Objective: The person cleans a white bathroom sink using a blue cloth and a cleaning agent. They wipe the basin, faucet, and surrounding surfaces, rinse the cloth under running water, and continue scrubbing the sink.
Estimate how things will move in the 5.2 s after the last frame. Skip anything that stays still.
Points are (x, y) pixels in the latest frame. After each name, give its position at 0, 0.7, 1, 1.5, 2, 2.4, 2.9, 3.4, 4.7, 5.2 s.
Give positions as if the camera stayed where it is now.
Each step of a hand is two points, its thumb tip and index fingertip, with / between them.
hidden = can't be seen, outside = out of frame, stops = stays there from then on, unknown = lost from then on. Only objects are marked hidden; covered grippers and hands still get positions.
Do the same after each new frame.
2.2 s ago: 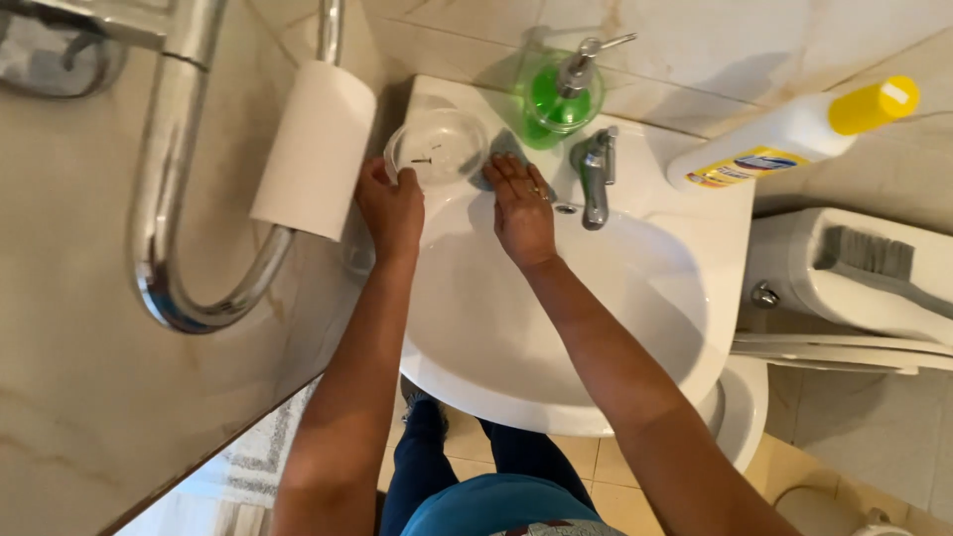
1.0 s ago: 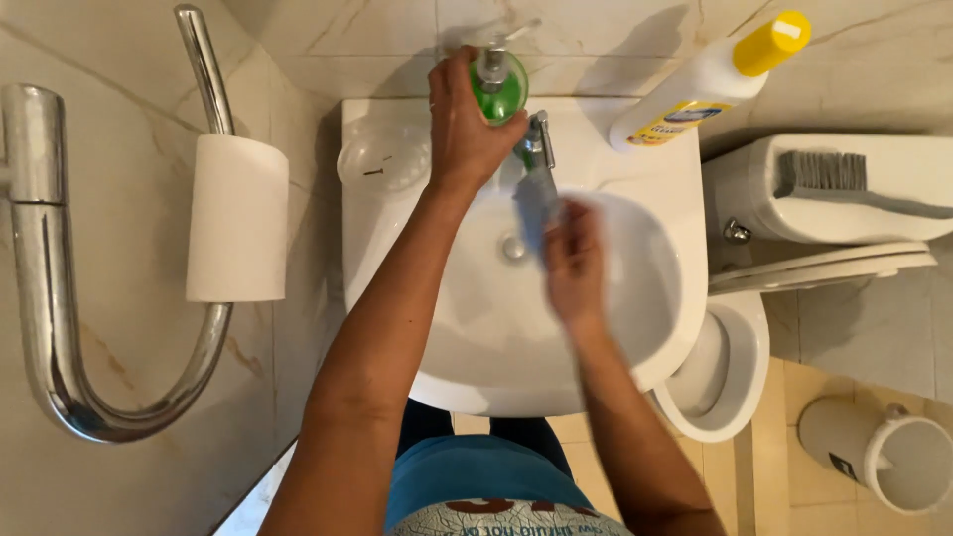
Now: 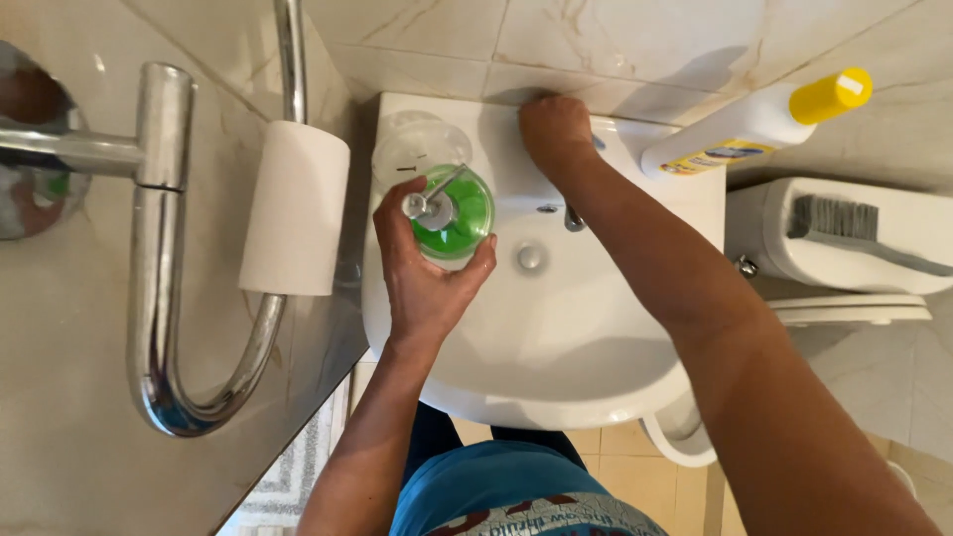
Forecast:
blue cleaning cloth: (590, 140) (561, 297) (619, 338) (631, 362) (636, 367) (637, 366) (697, 258) (580, 213) (668, 324) (538, 216)
green soap dispenser: (447, 213) (538, 113) (554, 110) (542, 114) (542, 114) (549, 102) (527, 122) (523, 145) stops
clear plastic soap dish: (418, 150) (418, 150) (418, 150) (430, 150) (453, 132) (432, 132) (432, 132) (432, 132) hidden hidden
left hand: (486, 241)/(422, 185) (567, 144)/(534, 85) (581, 146)/(554, 77) (449, 188)/(399, 127) (484, 169)/(443, 98) (572, 136)/(530, 73) (549, 164)/(481, 102) (420, 331)/(395, 306) (450, 330)/(442, 310) (440, 333)/(433, 317)
right hand: (546, 129)/(541, 130) (576, 304)/(571, 286) (633, 345)/(629, 331) (640, 371)/(639, 357) (648, 367)/(647, 360) (648, 368)/(648, 360) (693, 287)/(694, 269) (566, 232)/(558, 225) (661, 349)/(654, 316) (563, 237)/(534, 229)

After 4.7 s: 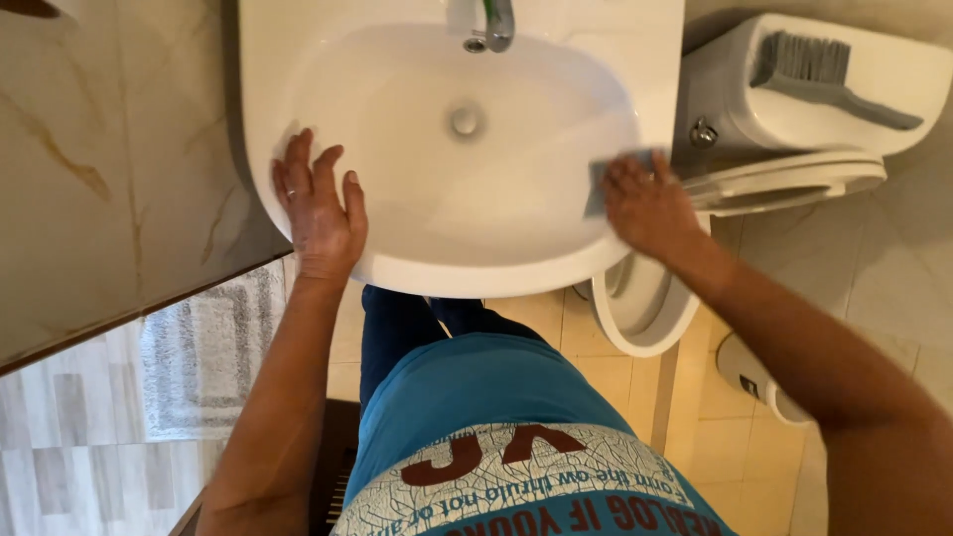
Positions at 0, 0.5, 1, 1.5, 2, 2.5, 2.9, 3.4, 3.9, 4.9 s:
blue cleaning cloth: (614, 180) (460, 44) (467, 43) (519, 250) (306, 130) (573, 230) (594, 208) (576, 230) (442, 252) (403, 250)
left hand: (349, 173)/(339, 150) (337, 176)/(328, 158) (336, 176)/(331, 162) (334, 183)/(330, 162) (315, 190)/(310, 155) (334, 180)/(331, 160) (333, 178)/(331, 163) (342, 174)/(338, 161) (395, 199)/(380, 188) (388, 206)/(383, 200)
right hand: (604, 207)/(599, 175) (492, 71)/(457, 62) (481, 82)/(446, 56) (508, 278)/(516, 248) (296, 151)/(301, 111) (564, 243)/(565, 234) (594, 224)/(595, 196) (566, 241)/(571, 231) (454, 268)/(437, 252) (396, 271)/(403, 246)

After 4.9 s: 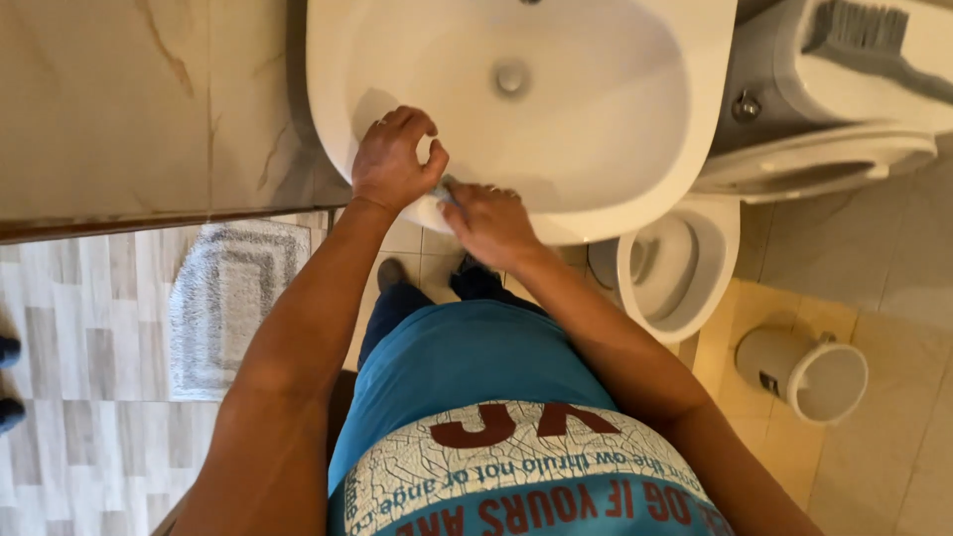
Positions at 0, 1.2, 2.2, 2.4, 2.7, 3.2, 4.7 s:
blue cleaning cloth: (448, 191) (490, 221) (477, 226) (592, 220) (477, 217) (571, 217) (586, 220)
left hand: (438, 143)/(433, 137) (428, 158)/(426, 157) (427, 158)/(428, 159) (427, 158)/(425, 158) (428, 155)/(428, 155) (429, 157)/(429, 158) (430, 151)/(435, 149)
right hand: (441, 208)/(446, 189) (492, 242)/(486, 217) (450, 243)/(472, 203) (590, 228)/(607, 202) (458, 234)/(480, 199) (568, 210)/(565, 206) (586, 228)/(584, 214)

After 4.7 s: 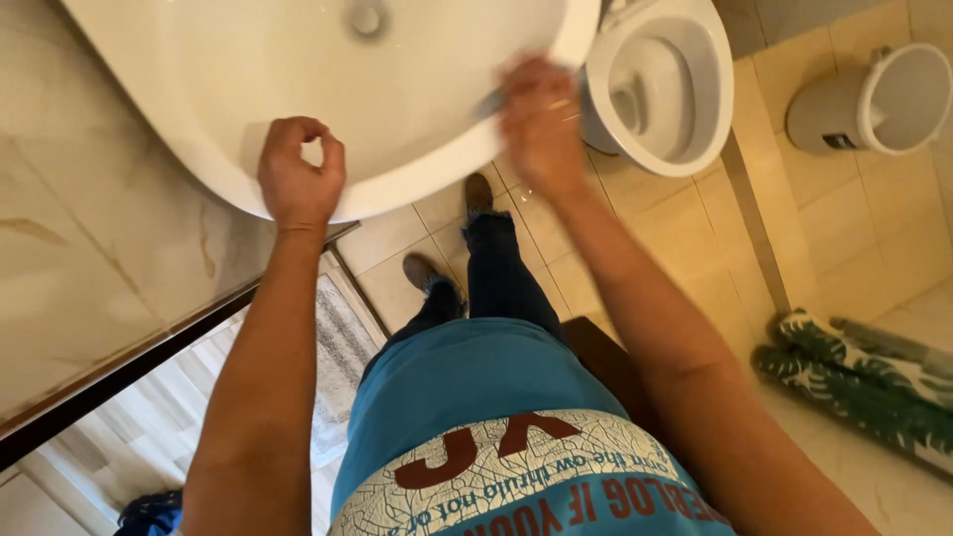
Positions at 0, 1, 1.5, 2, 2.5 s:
blue cleaning cloth: (509, 98) outside outside outside outside
left hand: (322, 137)/(324, 132) outside outside outside outside
right hand: (514, 105)/(504, 94) outside outside outside outside

